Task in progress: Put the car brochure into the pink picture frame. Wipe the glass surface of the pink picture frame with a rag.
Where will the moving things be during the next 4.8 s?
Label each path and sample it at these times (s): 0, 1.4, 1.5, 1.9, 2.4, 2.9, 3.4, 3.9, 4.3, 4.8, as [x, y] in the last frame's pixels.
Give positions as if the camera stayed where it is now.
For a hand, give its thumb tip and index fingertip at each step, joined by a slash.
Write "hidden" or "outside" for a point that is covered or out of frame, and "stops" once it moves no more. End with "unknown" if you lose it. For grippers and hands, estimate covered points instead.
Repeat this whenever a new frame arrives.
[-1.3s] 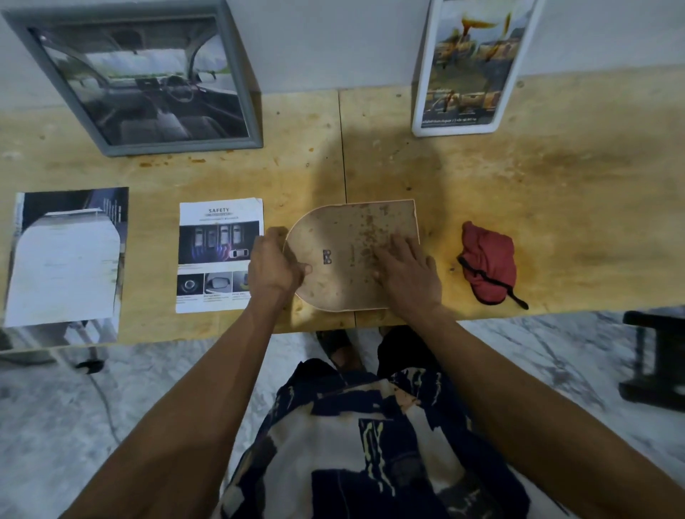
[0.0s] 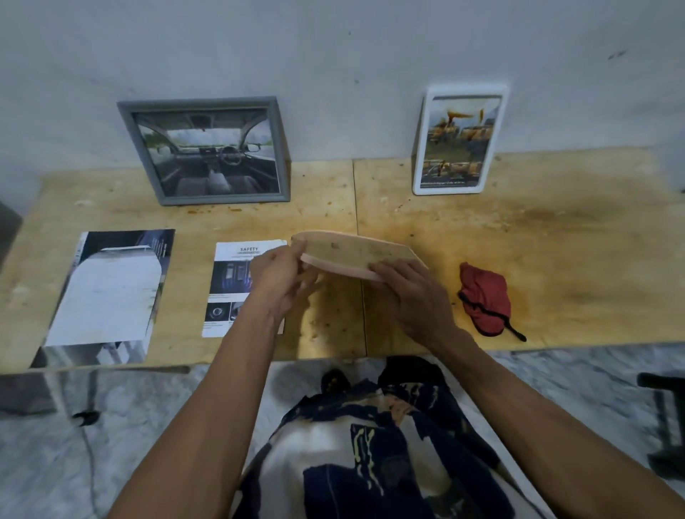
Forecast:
pink arched picture frame: [355, 257] [367, 285] [367, 285] [368, 287] [369, 285] stops
red rag with black strap: [485, 299] [485, 299] [485, 299] [486, 287] [432, 259] [370, 249] [367, 252] [351, 274] [355, 313] [370, 259]
left hand: [304, 241]/[309, 252] [337, 309]/[324, 297] [335, 309]/[323, 296] [335, 308]/[321, 296] [337, 288]/[322, 285] [331, 285]/[324, 264] stops
right hand: [380, 280]/[376, 263] [405, 297]/[406, 291] [406, 294]/[409, 288] [464, 291]/[472, 275] [431, 259]/[435, 250] [379, 252]/[378, 243] [368, 275]/[364, 246] [350, 292]/[340, 278] [361, 317]/[351, 319] [367, 270]/[359, 268]

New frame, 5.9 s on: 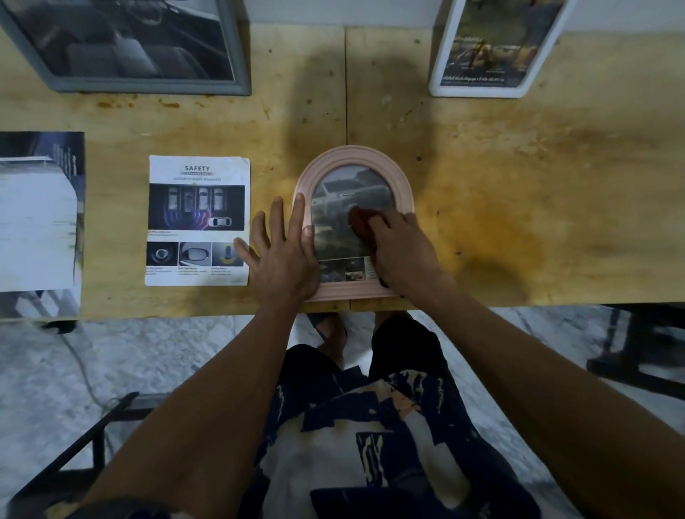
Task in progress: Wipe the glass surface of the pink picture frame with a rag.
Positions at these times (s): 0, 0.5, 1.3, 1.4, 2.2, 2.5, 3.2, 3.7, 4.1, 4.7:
red rag with black strap: [365, 225] [352, 263] [330, 204] [320, 215] [340, 228] [326, 256] [412, 263] [445, 249] [476, 231] [485, 236]
left hand: [305, 227]/[295, 197] [306, 226]/[297, 197] [300, 231]/[292, 200] [300, 230]/[293, 199] [299, 230]/[293, 199] [299, 230]/[293, 199] [302, 229]/[294, 200] [304, 228]/[296, 199] [305, 234]/[291, 198] [313, 246]/[295, 214]
right hand: [379, 246]/[372, 224] [355, 259]/[347, 258] [333, 195]/[331, 190] [319, 214]/[319, 204] [342, 248]/[334, 212] [335, 264]/[319, 259] [388, 269]/[395, 272] [433, 243]/[433, 240] [482, 244]/[475, 222] [467, 270]/[472, 225]

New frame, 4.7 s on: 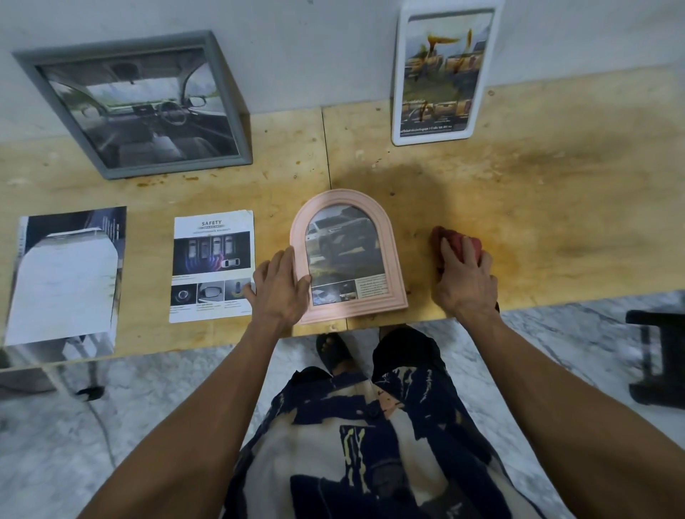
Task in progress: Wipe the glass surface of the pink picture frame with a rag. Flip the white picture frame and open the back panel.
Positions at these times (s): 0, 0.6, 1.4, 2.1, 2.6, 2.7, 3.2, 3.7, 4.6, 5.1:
pink arched picture frame: [347, 257] [345, 256] [340, 225] [313, 90] [313, 81] [314, 82] [313, 84] [311, 76] stops
red rag with black strap: [456, 248] [457, 264] stops
left hand: [308, 273]/[292, 249] [306, 275]/[289, 262] [288, 240]/[287, 236] [272, 119]/[259, 102] [271, 109]/[261, 92] [273, 110]/[263, 94] [275, 112]/[262, 95] [286, 118]/[244, 97] [410, 104]/[390, 97] [402, 87]/[399, 87]
right hand: [447, 280]/[445, 241] [390, 269]/[390, 262] [394, 231]/[397, 227] [362, 99]/[365, 91] [363, 96]/[366, 88] [364, 97]/[367, 90] [362, 101]/[367, 91] [363, 98]/[382, 72] [502, 106]/[503, 93] [491, 76]/[476, 79]

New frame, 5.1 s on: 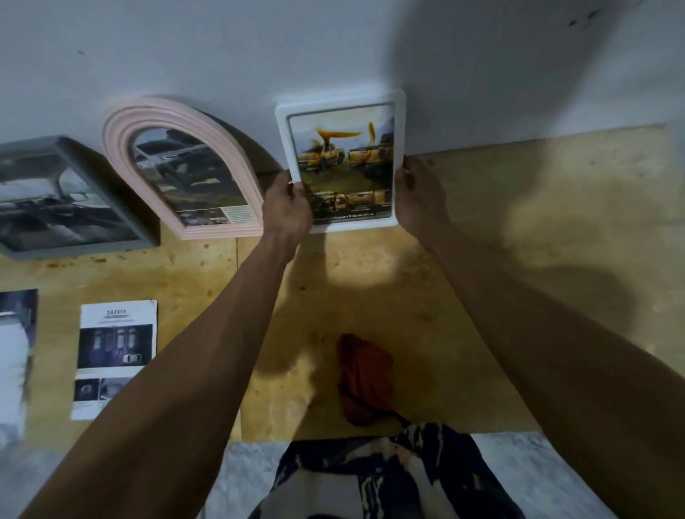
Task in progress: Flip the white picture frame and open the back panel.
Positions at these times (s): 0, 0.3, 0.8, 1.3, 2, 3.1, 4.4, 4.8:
white picture frame: [345, 164] [351, 190] [275, 287] [173, 374] [175, 395] [228, 383] [231, 378] [231, 376]
brown back panel with stand: hidden hidden hidden hidden [147, 420] [211, 399] [205, 399] [198, 394]
left hand: [295, 184]/[299, 177] [294, 202]/[305, 199] [216, 290]/[236, 293] [122, 380]/[147, 367] [119, 394]/[122, 382] [188, 389]/[165, 359] [189, 397]/[169, 404] [177, 395]/[156, 388]
right hand: [403, 170]/[393, 165] [411, 195]/[401, 189] [347, 286]/[335, 273] [224, 375]/[223, 358] [180, 453]/[189, 425] [276, 405]/[284, 381] [269, 411]/[294, 368] [271, 402]/[291, 367]

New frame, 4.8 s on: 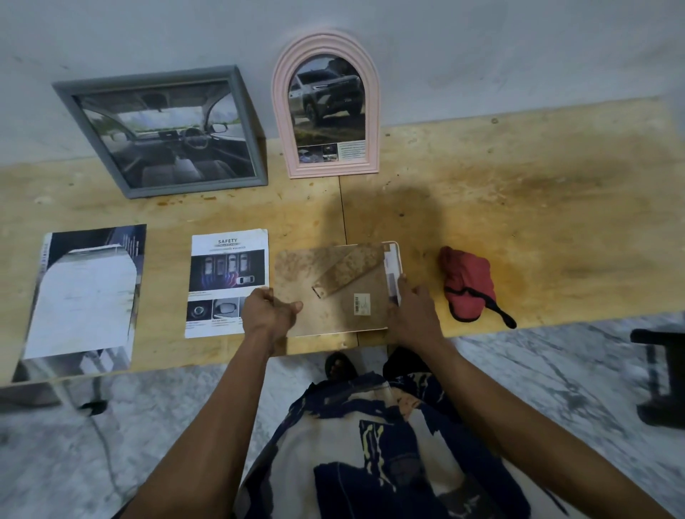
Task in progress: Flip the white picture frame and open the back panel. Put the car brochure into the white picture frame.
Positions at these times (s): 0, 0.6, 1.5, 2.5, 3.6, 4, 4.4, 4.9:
brown back panel with stand: [330, 290] [316, 291] [427, 221] [438, 207] [446, 203] stops
dark double cab car brochure: [392, 274] [392, 274] [392, 274] [392, 274] [345, 288] [345, 288] [339, 281] [330, 245]
left hand: [301, 301]/[276, 299] [280, 307]/[264, 301] [396, 240]/[377, 222] [410, 221]/[395, 210] [319, 279]/[293, 264] [317, 275]/[296, 259] [310, 262]/[299, 238] [272, 209]/[276, 213]
right hand: [390, 301]/[402, 275] [386, 317]/[390, 276] [480, 226]/[484, 215] [491, 213]/[493, 205] [378, 309]/[390, 270] [376, 311]/[391, 271] [383, 310]/[391, 264] [382, 270]/[370, 256]

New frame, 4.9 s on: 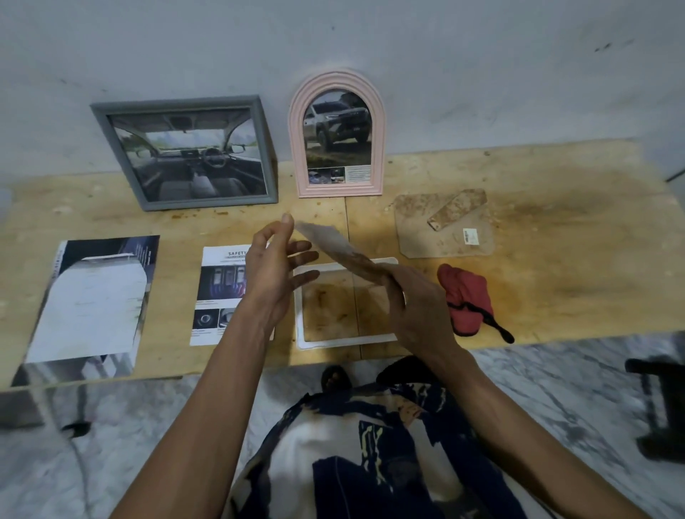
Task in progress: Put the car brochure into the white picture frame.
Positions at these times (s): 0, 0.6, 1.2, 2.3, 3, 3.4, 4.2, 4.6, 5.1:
dark double cab car brochure: [342, 250] [293, 307] [194, 320] [98, 312] stops
white safety car brochure: [230, 293] [230, 293] [230, 293] [230, 293] [213, 289] [222, 292] [176, 326] [240, 366] [342, 316]
left hand: [289, 218]/[291, 223] [300, 311]/[308, 307] [160, 318]/[166, 307] [54, 322]/[53, 311] [180, 311]/[178, 298] [203, 312]/[195, 304] [201, 338]/[196, 330] [202, 352]/[184, 344] [296, 325]/[291, 318]
right hand: [389, 277]/[377, 264] [339, 350]/[316, 325] [235, 293]/[245, 269] [133, 315]/[125, 309] [222, 307]/[260, 290] [252, 308]/[263, 299] [222, 347]/[232, 319] [288, 378]/[289, 345] [393, 312]/[396, 294]

